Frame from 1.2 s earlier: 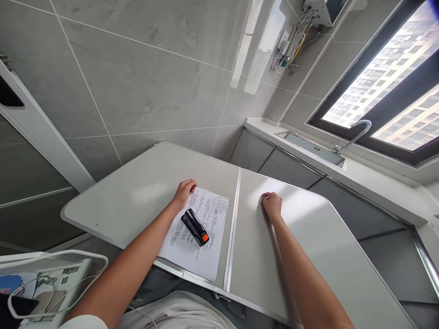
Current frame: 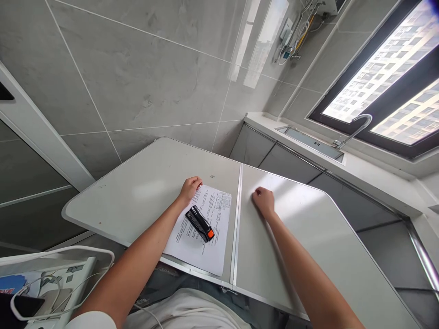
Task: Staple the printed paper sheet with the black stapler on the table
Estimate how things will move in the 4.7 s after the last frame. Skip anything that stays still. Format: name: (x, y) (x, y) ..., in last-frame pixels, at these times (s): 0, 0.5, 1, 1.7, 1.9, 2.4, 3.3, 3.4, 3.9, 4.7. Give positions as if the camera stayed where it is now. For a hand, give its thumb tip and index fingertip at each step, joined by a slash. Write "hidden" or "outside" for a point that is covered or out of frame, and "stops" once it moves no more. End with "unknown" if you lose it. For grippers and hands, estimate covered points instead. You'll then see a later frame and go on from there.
printed paper sheet: (201, 228) (201, 228) (201, 228) (201, 228) (201, 228) (206, 226) (225, 224) (230, 223) (235, 228) (238, 233)
black stapler with orange tip: (200, 224) (200, 224) (200, 224) (200, 224) (200, 224) (200, 224) (200, 224) (200, 224) (200, 224) (234, 222)
left hand: (202, 181)/(202, 187) (205, 180)/(203, 187) (205, 187)/(211, 186) (209, 184)/(210, 186) (208, 184)/(210, 185) (209, 185)/(213, 182) (213, 191)/(217, 192) (214, 194)/(218, 195) (222, 209)/(225, 210) (221, 205)/(225, 210)
right hand: (257, 194)/(254, 194) (289, 210)/(290, 211) (276, 207)/(273, 207) (246, 212)/(241, 213) (234, 220)/(234, 217) (236, 220)/(228, 221) (256, 220)/(249, 221) (258, 218)/(252, 219) (259, 222)/(255, 225) (242, 231)/(238, 223)

